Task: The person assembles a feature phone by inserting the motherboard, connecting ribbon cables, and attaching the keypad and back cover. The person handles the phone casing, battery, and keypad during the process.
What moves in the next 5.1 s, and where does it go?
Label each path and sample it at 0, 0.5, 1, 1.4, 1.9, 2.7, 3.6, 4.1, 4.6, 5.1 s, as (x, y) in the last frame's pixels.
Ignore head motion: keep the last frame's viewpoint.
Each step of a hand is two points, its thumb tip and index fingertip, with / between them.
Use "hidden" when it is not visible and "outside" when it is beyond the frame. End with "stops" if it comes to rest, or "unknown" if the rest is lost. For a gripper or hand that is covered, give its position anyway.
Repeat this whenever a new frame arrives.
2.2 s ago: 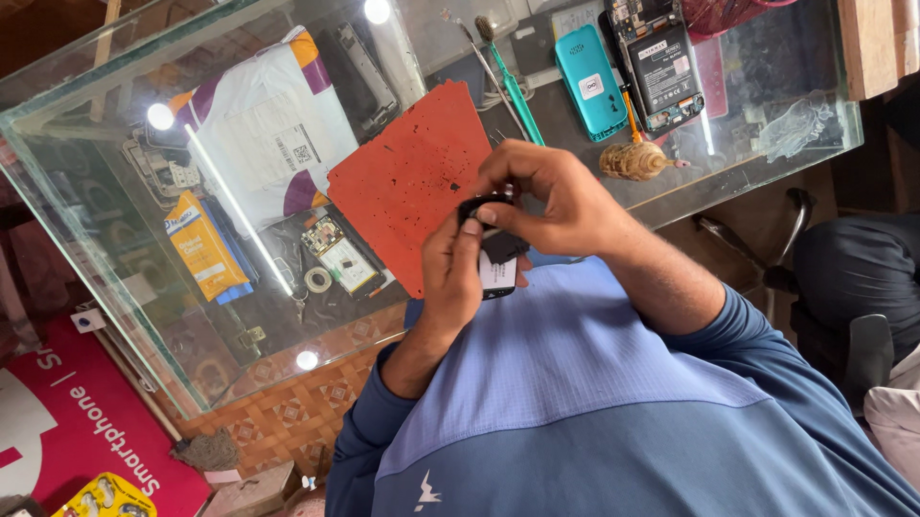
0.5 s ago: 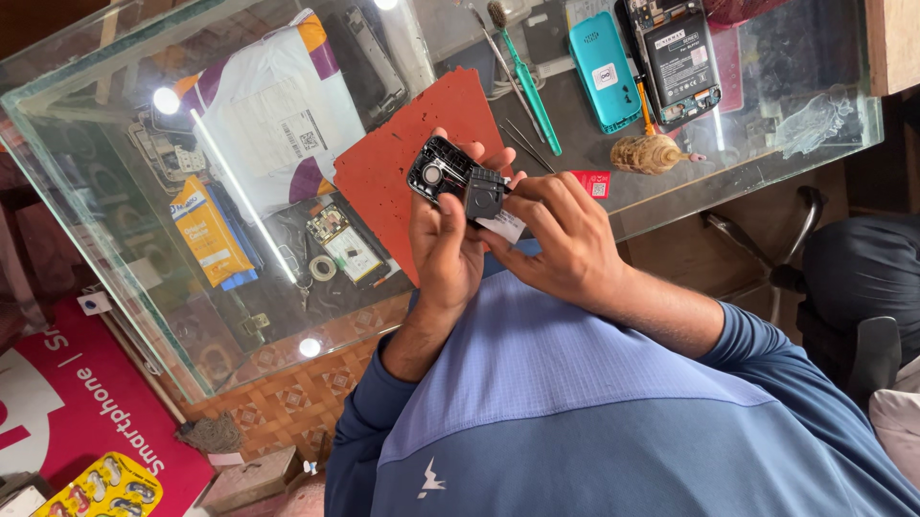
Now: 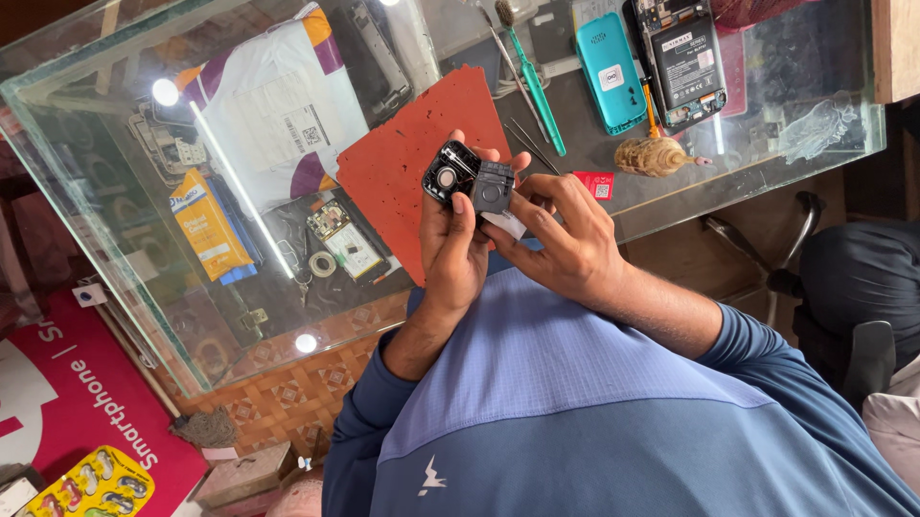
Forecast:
black feature phone with exposed circuit board and screen: (473, 187) (472, 187) (474, 226) (504, 245) (509, 248) (506, 237) (506, 238) (508, 212) (509, 210) (504, 226)
left hand: (457, 193)/(460, 136) (455, 193)/(467, 139) (482, 209)/(486, 193) (523, 237)/(524, 221) (527, 243)/(529, 223) (520, 229)/(524, 206) (519, 232)/(517, 198) (515, 223)/(512, 177) (526, 227)/(506, 175) (514, 221)/(512, 190)
right hand: (490, 229)/(508, 193) (490, 229)/(506, 195) (516, 257)/(531, 210) (520, 231)/(518, 204) (525, 232)/(530, 215) (526, 210)/(515, 191) (519, 207)/(530, 182) (516, 202)/(531, 187) (519, 196)/(529, 189) (515, 206)/(531, 185)

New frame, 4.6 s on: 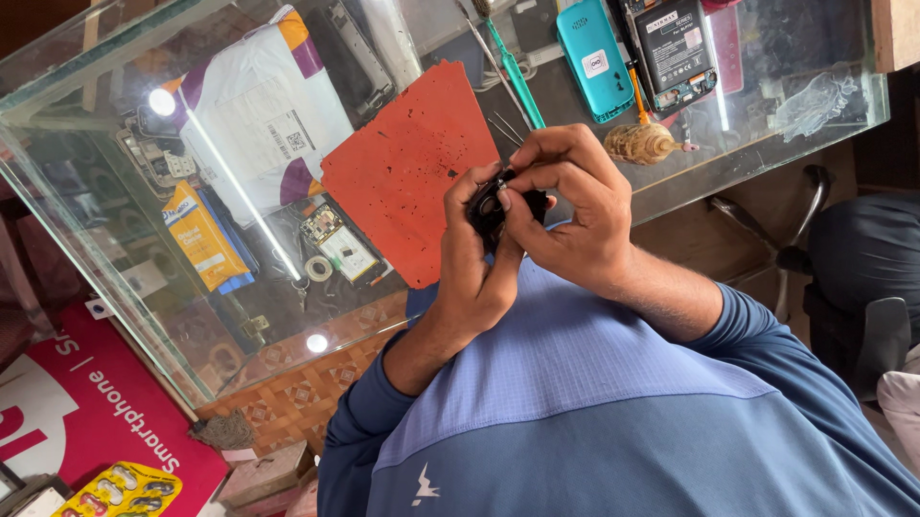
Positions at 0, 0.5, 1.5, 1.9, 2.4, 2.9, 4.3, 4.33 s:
black feature phone with exposed circuit board and screen: (499, 205) (494, 222) (492, 237) (499, 239) (493, 231) (487, 226) (487, 188) (486, 188)
left hand: (518, 221)/(493, 168) (505, 216)/(501, 184) (447, 234)/(503, 191) (493, 219)/(509, 192) (486, 218)/(502, 193) (478, 209)/(497, 177) (440, 205)/(445, 168) (438, 203)/(442, 167)
right hand: (508, 190)/(517, 183) (503, 202)/(517, 178) (509, 240)/(505, 208) (508, 215)/(513, 173) (501, 209)/(500, 186) (500, 214)/(484, 196) (536, 176)/(538, 119) (533, 178)/(535, 121)

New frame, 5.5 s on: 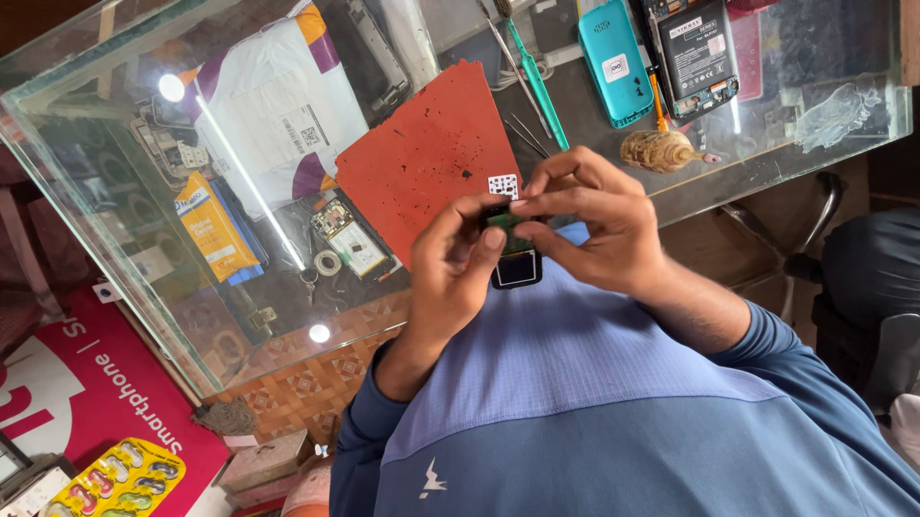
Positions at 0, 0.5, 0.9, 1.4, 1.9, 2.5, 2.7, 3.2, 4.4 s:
black feature phone with exposed circuit board and screen: (512, 244) (495, 236) (486, 227) (480, 234) (492, 231) (504, 233) (506, 229) (515, 217) (496, 202)
left hand: (496, 228)/(500, 196) (463, 211)/(489, 178) (462, 227)/(481, 181) (474, 251)/(472, 200) (473, 222)/(488, 191) (487, 204)/(498, 192) (497, 205)/(501, 190) (508, 209)/(506, 179) (490, 216)/(464, 172)
right hand: (519, 233)/(518, 199) (505, 236)/(520, 207) (508, 237)/(522, 213) (503, 254)/(511, 228) (513, 228)/(526, 212) (525, 218)/(529, 195) (527, 214)/(530, 191) (537, 205)/(539, 178) (517, 206)/(515, 189)

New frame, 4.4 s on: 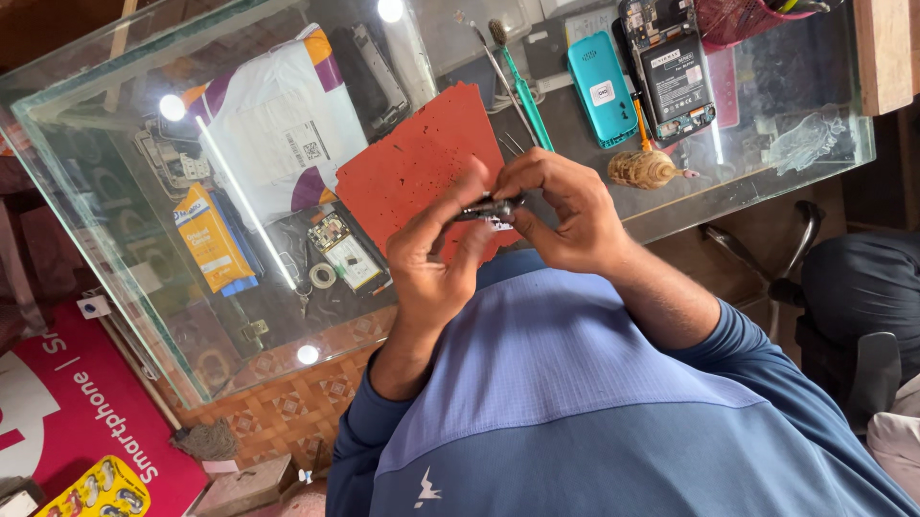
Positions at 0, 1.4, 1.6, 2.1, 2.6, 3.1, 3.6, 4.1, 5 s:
black feature phone with exposed circuit board and screen: (490, 210) (479, 165) (489, 168) (493, 171) (404, 194) (420, 187) (482, 199) (453, 200) (463, 203)
left hand: (485, 223)/(460, 179) (472, 218)/(461, 162) (483, 220)/(469, 168) (473, 216)/(456, 162) (417, 206)/(422, 187) (422, 202)/(431, 182) (467, 209)/(475, 182) (444, 204)/(449, 149) (434, 196)/(469, 139)
right hand: (511, 214)/(509, 197) (491, 211)/(502, 185) (493, 213)/(505, 177) (515, 190)/(495, 175) (511, 208)/(513, 183) (500, 204)/(507, 184) (487, 203)/(502, 187) (497, 217)/(492, 193) (493, 243)/(480, 229)

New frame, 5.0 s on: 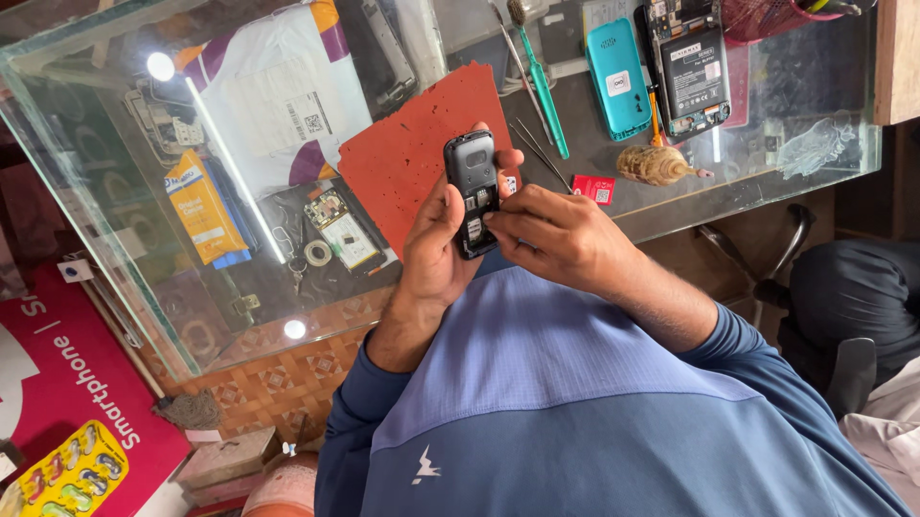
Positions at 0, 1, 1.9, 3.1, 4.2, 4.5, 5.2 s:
black feature phone with exposed circuit board and screen: (473, 194) (422, 191) (431, 170) (470, 166) (465, 170) (457, 165) (455, 162)
white keypad dome sheet: (510, 185) (510, 185) (514, 196) (476, 197) (479, 201) (472, 196) (472, 197)
left hand: (446, 184)/(482, 129) (399, 185)/(417, 139) (448, 207)/(415, 136) (484, 204)/(462, 144) (478, 200)/(456, 141) (467, 193)/(447, 137) (463, 188)/(446, 133)
right hand: (500, 237)/(489, 222) (518, 199)/(518, 174) (514, 202)/(509, 191) (502, 194)/(506, 179) (505, 197)/(503, 180) (504, 202)/(508, 182) (503, 194)/(508, 182)

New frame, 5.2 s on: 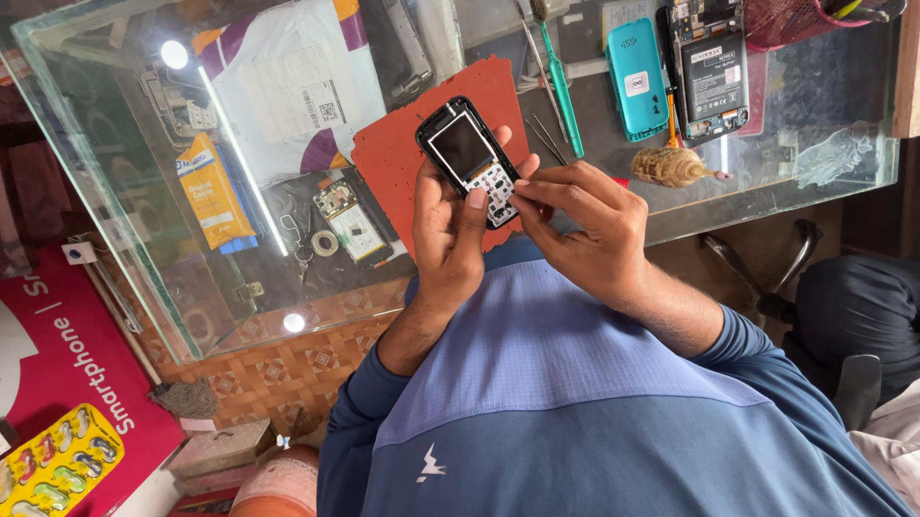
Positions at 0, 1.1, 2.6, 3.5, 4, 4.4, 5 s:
black feature phone with exposed circuit board and screen: (471, 162) (462, 179) (494, 183) (489, 187) (485, 204) (455, 202) (451, 194)
white keypad dome sheet: (492, 194) (488, 215) (505, 218) (490, 223) (480, 233) (462, 227) (461, 221)
left hand: (478, 188)/(465, 133) (484, 184)/(481, 166) (487, 203)/(489, 143) (480, 211)/(480, 148) (490, 224)/(490, 159) (474, 223)/(467, 174) (475, 220)/(458, 166)
right hand: (518, 197)/(524, 184) (500, 207)/(503, 224) (519, 195)/(511, 219) (496, 202)/(510, 146) (504, 194)/(508, 134) (576, 160)/(579, 137) (589, 239)/(604, 230)

